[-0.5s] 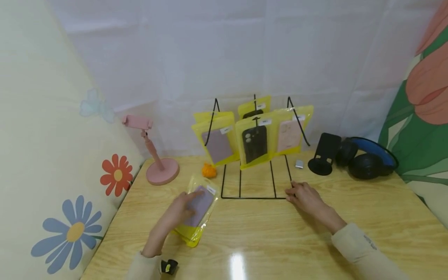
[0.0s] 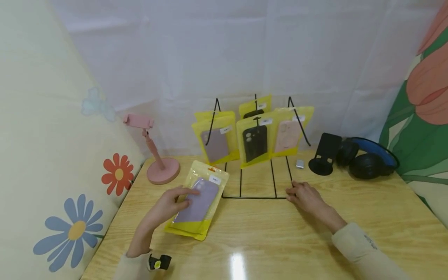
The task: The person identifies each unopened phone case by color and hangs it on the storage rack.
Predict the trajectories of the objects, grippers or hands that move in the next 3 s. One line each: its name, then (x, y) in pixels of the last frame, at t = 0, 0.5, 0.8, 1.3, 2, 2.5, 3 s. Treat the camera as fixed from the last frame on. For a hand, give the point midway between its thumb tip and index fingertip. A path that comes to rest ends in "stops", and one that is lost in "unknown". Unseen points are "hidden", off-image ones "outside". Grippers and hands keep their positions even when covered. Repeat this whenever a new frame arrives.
purple phone case in yellow packaging: (198, 200) (204, 191) (202, 181) (204, 179) (209, 174) (212, 168) (215, 161)
left hand: (182, 197) (182, 193) (180, 184) (183, 183) (189, 176) (191, 170) (195, 164)

